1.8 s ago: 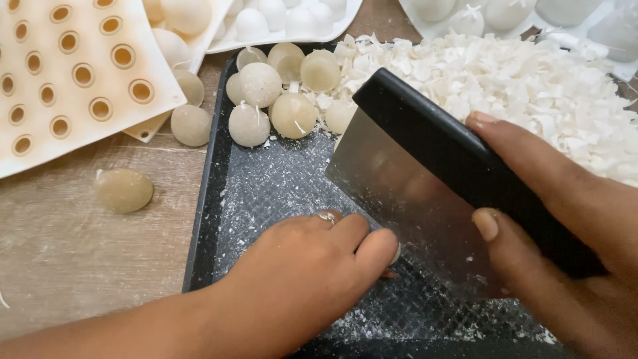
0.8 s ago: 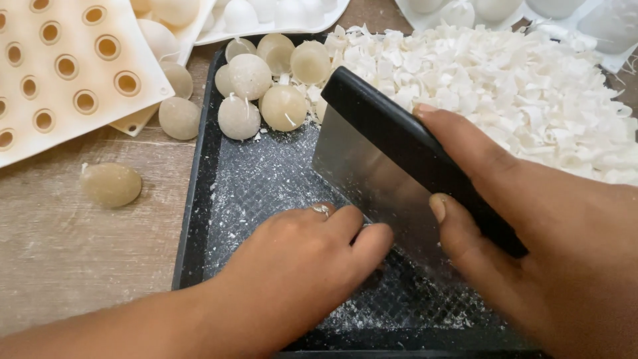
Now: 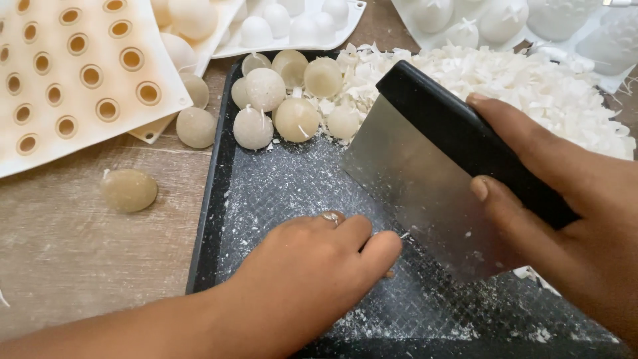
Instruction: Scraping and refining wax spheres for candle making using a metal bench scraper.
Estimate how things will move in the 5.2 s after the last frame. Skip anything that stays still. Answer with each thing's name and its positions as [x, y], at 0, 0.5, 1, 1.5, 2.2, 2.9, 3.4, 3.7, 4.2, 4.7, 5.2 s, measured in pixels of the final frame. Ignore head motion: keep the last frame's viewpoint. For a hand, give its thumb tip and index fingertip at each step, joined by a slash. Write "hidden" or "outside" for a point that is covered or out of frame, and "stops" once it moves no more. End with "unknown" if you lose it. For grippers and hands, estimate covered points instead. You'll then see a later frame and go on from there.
metal bench scraper with black handle: [454, 175] [519, 139] [454, 194] [454, 193] [442, 190] [442, 180] [460, 182] [454, 188] [449, 191] [443, 191] [454, 187]
left hand: [356, 276]/[362, 260] [372, 276]/[362, 258] [374, 270]/[363, 254] [362, 271]/[369, 257] [372, 271]/[365, 257] [373, 270]/[362, 254] [369, 270]/[364, 255] [367, 270]/[366, 255] [370, 269]/[363, 253] [375, 273]/[362, 258] [361, 275]/[365, 257]
right hand: [476, 184]/[475, 108] [550, 172]/[578, 80] [481, 230]/[480, 134] [479, 227]/[480, 136] [467, 212]/[458, 130] [459, 193]/[468, 113] [482, 213]/[492, 122] [476, 220]/[483, 130] [470, 225]/[472, 134] [471, 220]/[470, 133] [474, 221]/[483, 134]

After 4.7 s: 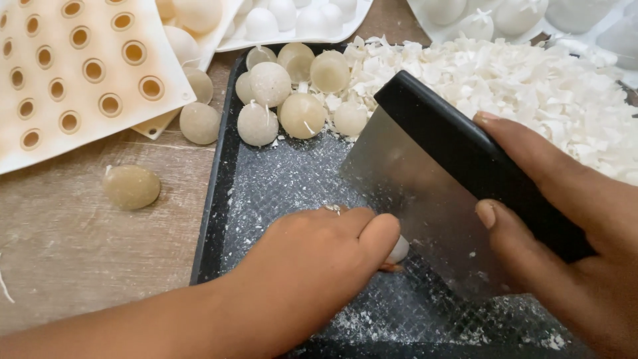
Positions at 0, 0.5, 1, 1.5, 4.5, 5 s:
metal bench scraper with black handle: [459, 187] [470, 184] [465, 182] [451, 177] [528, 111] [517, 128]
left hand: [386, 270]/[373, 254] [372, 271]/[376, 253] [371, 269]/[375, 251] [380, 268]/[375, 251] unknown
right hand: [487, 218]/[488, 128] [490, 219]/[504, 129] [488, 221]/[503, 128] [477, 213]/[482, 117] [566, 121]/[590, 37] [550, 140]/[576, 63]

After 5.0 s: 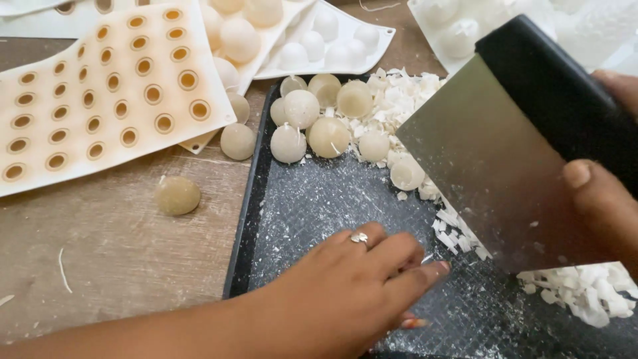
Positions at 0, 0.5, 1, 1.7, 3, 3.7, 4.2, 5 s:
metal bench scraper with black handle: [528, 155] [508, 164] [463, 202] [440, 202] [441, 178] [416, 182] [438, 174] [432, 180]
small white wax sphere with wick: [402, 263] [399, 264] [387, 253] [386, 255] [391, 255] [392, 256] stops
left hand: [427, 334]/[439, 285] [407, 284]/[391, 257] [397, 272]/[369, 244] [392, 272]/[370, 254] [397, 267]/[372, 245] [394, 266]/[365, 249] [397, 270]/[361, 249] [384, 269]/[362, 247]
right hand: [561, 166]/[583, 96] [539, 180]/[558, 104] [492, 228]/[500, 148] [463, 217]/[464, 138] [475, 202]/[480, 125] [436, 203]/[434, 118] [470, 202]/[471, 116] [458, 205]/[454, 126]

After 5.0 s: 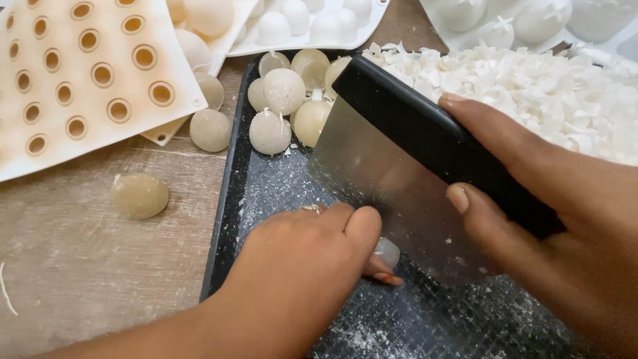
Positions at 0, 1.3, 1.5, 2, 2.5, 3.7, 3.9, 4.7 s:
metal bench scraper with black handle: [424, 172] [415, 166] [413, 163] [399, 162] [380, 166] [414, 161] [411, 160] [456, 151]
left hand: [373, 268]/[348, 246] [365, 261]/[350, 239] [365, 263]/[349, 243] [368, 256]/[350, 242] [369, 255]/[351, 242] [380, 260]/[350, 244] [373, 256]/[349, 243] [385, 272]/[339, 246]
right hand: [451, 199]/[447, 111] [450, 208]/[450, 106] [447, 195]/[437, 93] [427, 188]/[416, 90] [411, 197]/[403, 101] [448, 189]/[441, 94] [450, 194]/[440, 90] [496, 173]/[494, 78]

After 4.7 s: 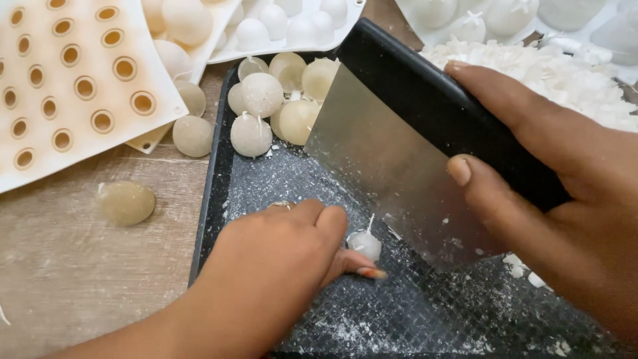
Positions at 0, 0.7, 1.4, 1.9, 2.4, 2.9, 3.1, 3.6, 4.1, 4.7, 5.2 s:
metal bench scraper with black handle: [427, 147] [417, 175] [408, 178] [389, 178] [406, 169] [392, 170] [368, 165] [398, 117] [391, 150] [385, 154] [378, 115]
left hand: [364, 269]/[319, 244] [368, 275]/[335, 246] [366, 271]/[335, 250] [363, 272]/[333, 246] [364, 274]/[338, 251] [362, 268]/[341, 248] [358, 267]/[350, 243] [366, 271]/[345, 252] [363, 271]/[344, 252] [361, 267]/[343, 250] [365, 262]/[348, 246]
right hand: [464, 167]/[459, 74] [429, 187]/[425, 97] [436, 203]/[431, 118] [425, 215]/[417, 118] [435, 204]/[430, 103] [418, 200]/[410, 108] [403, 203]/[390, 107] [438, 158]/[437, 38] [431, 186]/[424, 82] [417, 176]/[412, 78] [410, 162]/[410, 53]

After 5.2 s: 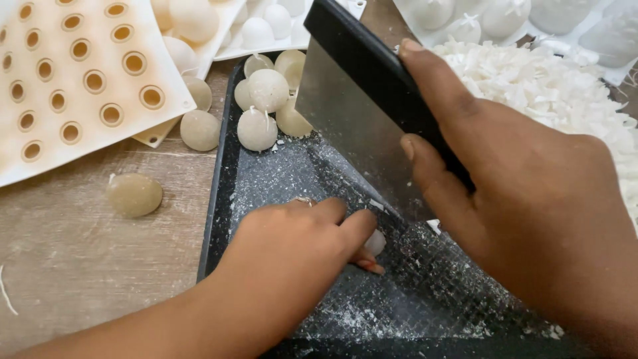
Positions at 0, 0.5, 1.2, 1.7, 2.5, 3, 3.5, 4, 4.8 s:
metal bench scraper with black handle: [381, 110] [409, 140] [370, 156] [439, 119] [408, 158] [373, 162] [361, 137] [443, 137] [455, 139]
small white wax sphere with wick: [371, 242] [374, 240] [374, 241] [376, 243] [376, 246] [378, 249] [382, 252] [383, 262] [386, 252]
left hand: [367, 257]/[350, 241] [364, 259]/[349, 242] [377, 262]/[355, 240] [378, 265]/[351, 248] [373, 266]/[350, 252] [380, 271]/[355, 255] [381, 273]/[356, 258] [385, 286]/[355, 260] [389, 274]/[359, 256]
right hand: [412, 156]/[412, 47] [447, 179]/[439, 79] [408, 195]/[396, 94] [467, 156]/[475, 49] [438, 172]/[437, 86] [413, 187]/[408, 95] [407, 175]/[414, 69] [473, 157]/[482, 67] [473, 168]/[482, 78]

